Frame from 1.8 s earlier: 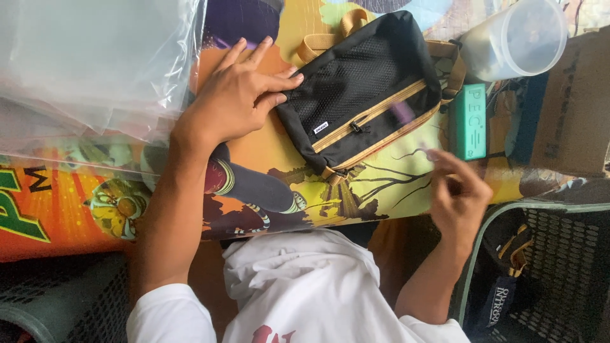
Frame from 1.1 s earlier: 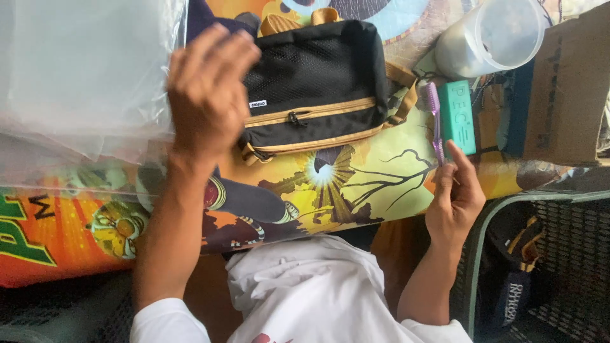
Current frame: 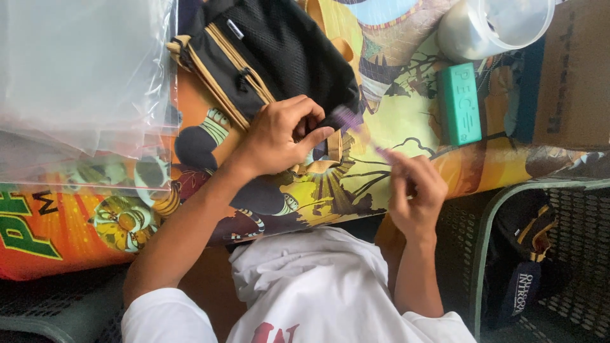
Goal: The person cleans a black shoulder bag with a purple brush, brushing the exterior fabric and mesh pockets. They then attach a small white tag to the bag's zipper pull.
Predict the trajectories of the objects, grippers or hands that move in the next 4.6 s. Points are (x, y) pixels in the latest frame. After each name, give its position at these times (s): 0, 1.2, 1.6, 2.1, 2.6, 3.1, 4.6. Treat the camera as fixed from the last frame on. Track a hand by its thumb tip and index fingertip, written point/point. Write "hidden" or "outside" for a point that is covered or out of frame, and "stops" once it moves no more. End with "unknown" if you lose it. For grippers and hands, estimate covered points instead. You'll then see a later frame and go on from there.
black shoulder bag with tan strap: (276, 71) (293, 74) (294, 80) (290, 90) (343, 97) (337, 101) (309, 88)
purple toothbrush: (368, 140) (341, 160) (330, 165) (407, 115) (380, 151) (408, 107) (348, 61)
left hand: (329, 131)/(321, 124) (304, 117)/(319, 119) (296, 112)/(309, 122) (320, 149)/(319, 149) (305, 169)/(310, 168) (282, 169)/(286, 168) (316, 143)/(252, 43)
right hand: (396, 165)/(388, 150) (382, 165)/(366, 160) (379, 170)/(356, 160) (425, 153)/(421, 136) (396, 178)/(389, 162) (421, 146)/(424, 126) (377, 101)/(359, 71)

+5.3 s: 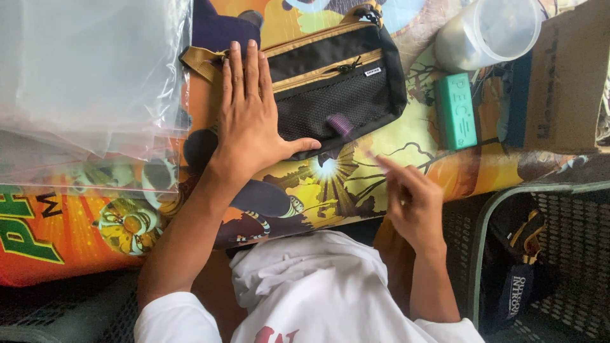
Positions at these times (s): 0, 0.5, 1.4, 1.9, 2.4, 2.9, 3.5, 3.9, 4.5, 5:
black shoulder bag with tan strap: (319, 93) (319, 94) (319, 95) (317, 95) (317, 97) (314, 97) (314, 97) (316, 99) (312, 86) (280, 81)
purple toothbrush: (362, 148) (406, 134) (349, 140) (368, 123) (394, 114) (388, 109) (389, 108) (365, 124) (416, 138) (388, 140)
left hand: (324, 144)/(263, 50) (324, 143)/(265, 51) (323, 147)/(265, 52) (323, 145)/(265, 53) (321, 145)/(266, 54) (321, 147)/(265, 54) (321, 146)/(264, 54) (321, 148)/(265, 54) (260, 125)/(301, 105) (334, 153)/(325, 75)
right hand: (389, 178)/(377, 161) (426, 168)/(423, 151) (380, 173)/(366, 159) (398, 166)/(386, 171) (412, 150)/(405, 131) (408, 143)/(402, 124) (412, 150)/(403, 125) (390, 156)/(376, 138) (442, 174)/(433, 158) (418, 165)/(406, 151)

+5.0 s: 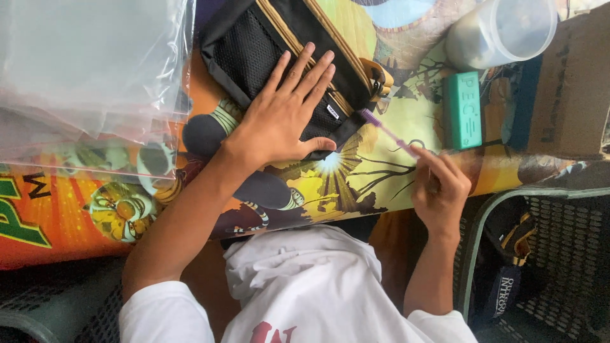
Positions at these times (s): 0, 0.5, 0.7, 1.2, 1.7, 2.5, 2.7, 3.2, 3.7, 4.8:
black shoulder bag with tan strap: (288, 69) (291, 77) (299, 97) (304, 111) (303, 110) (306, 112) stops
purple toothbrush: (393, 136) (368, 131) (403, 89) (363, 115) (365, 78) (372, 92) (381, 124) (396, 99) (358, 84) (383, 93)
left hand: (339, 146)/(335, 65) (332, 165)/(299, 46) (305, 188)/(317, 69) (309, 170)/(303, 67) (308, 168)/(307, 55) (307, 172)/(311, 58) (306, 174)/(313, 65) (306, 174)/(316, 75) (322, 124)/(312, 51) (278, 54)/(268, 29)
right hand: (422, 163)/(411, 148) (406, 154)/(394, 146) (433, 118)/(424, 106) (397, 127)/(382, 123) (399, 105)/(384, 91) (403, 113)/(388, 106) (433, 147)/(403, 133) (427, 124)/(415, 114) (395, 110)/(381, 98) (408, 119)/(399, 108)

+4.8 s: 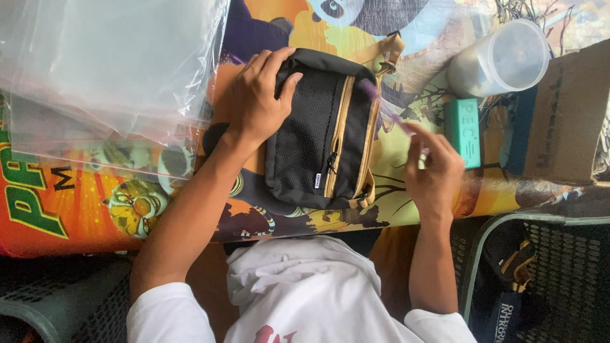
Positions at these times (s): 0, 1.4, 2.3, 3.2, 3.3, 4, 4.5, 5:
black shoulder bag with tan strap: (321, 129) (342, 128) (344, 127) (352, 121) (352, 120) (372, 102) (393, 65) (363, 86)
purple toothbrush: (392, 112) (374, 111) (400, 139) (412, 159) (376, 182) (472, 153) (446, 175) (413, 134)
left hand: (298, 72)/(292, 50) (300, 74)/(306, 59) (303, 75)/(309, 59) (327, 186)/(349, 117) (329, 181)/(351, 115) (321, 185)/(351, 125) (315, 102)/(321, 110) (317, 89)/(300, 96)
right hand: (414, 137)/(406, 126) (410, 139)/(391, 123) (430, 166)/(416, 152) (439, 183)/(428, 175) (411, 194)/(396, 189) (476, 194)/(477, 179) (441, 206)/(445, 195) (425, 171)/(423, 151)

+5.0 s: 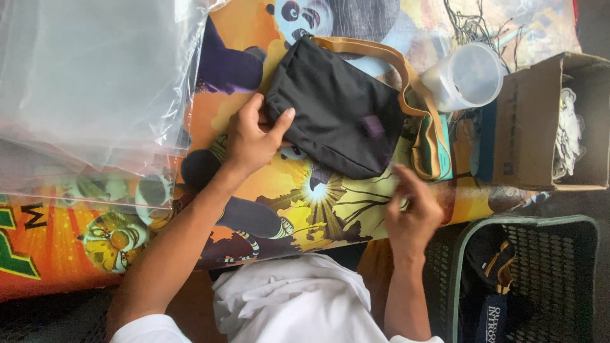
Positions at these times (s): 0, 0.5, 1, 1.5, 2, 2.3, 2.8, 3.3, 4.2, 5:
black shoulder bag with tan strap: (335, 108) (332, 119) (333, 122) (333, 120) (331, 108) (332, 105) (340, 104) (343, 107) (339, 116) (318, 103)
purple toothbrush: (386, 151) (392, 118) (393, 114) (367, 178) (392, 176) (342, 171) (334, 154) (377, 150) (388, 102) (394, 130)
left hand: (292, 112)/(276, 119) (286, 140)/(272, 106) (283, 139)/(271, 110) (277, 138)/(270, 115) (287, 130)/(266, 101) (286, 127)/(273, 103) (278, 105)/(281, 111) (288, 138)/(266, 92) (277, 122)/(268, 113) (245, 102)/(245, 89)
right hand: (400, 185)/(396, 166) (406, 158)/(403, 137) (407, 157)/(404, 133) (391, 209)/(382, 191) (408, 216)/(405, 191) (366, 206)/(356, 184) (353, 197)/(344, 169) (390, 187)/(382, 168) (401, 139)/(399, 116) (412, 167)/(408, 149)

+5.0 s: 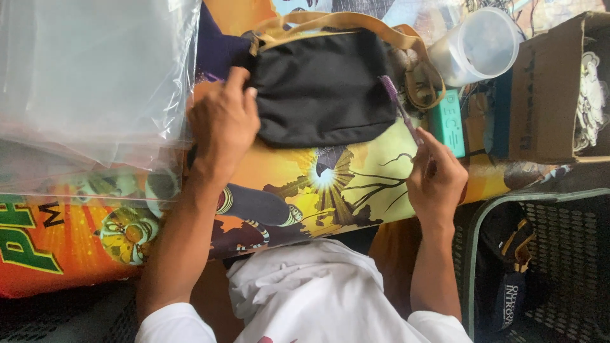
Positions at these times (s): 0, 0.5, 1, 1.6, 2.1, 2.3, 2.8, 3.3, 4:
black shoulder bag with tan strap: (322, 88) (285, 111) (283, 112) (299, 144) (303, 138) (301, 138) (304, 124) (307, 107) (304, 77)
purple toothbrush: (402, 111) (358, 167) (371, 134) (321, 137) (351, 112) (321, 168) (357, 149) (403, 138) (405, 164)
left hand: (248, 91)/(247, 77) (322, 144)/(293, 76) (317, 164)/(290, 74) (317, 172)/(278, 63) (289, 162)/(257, 62) (288, 157)/(257, 61) (284, 126)/(257, 57) (280, 99)/(252, 52) (336, 152)/(338, 131)
right hand: (422, 149)/(418, 131) (394, 187)/(380, 176) (404, 160)/(386, 148) (365, 152)/(343, 142) (386, 140)/(369, 124) (362, 172)/(343, 169) (407, 177)/(385, 168) (425, 170)/(413, 154) (424, 191)/(418, 179)

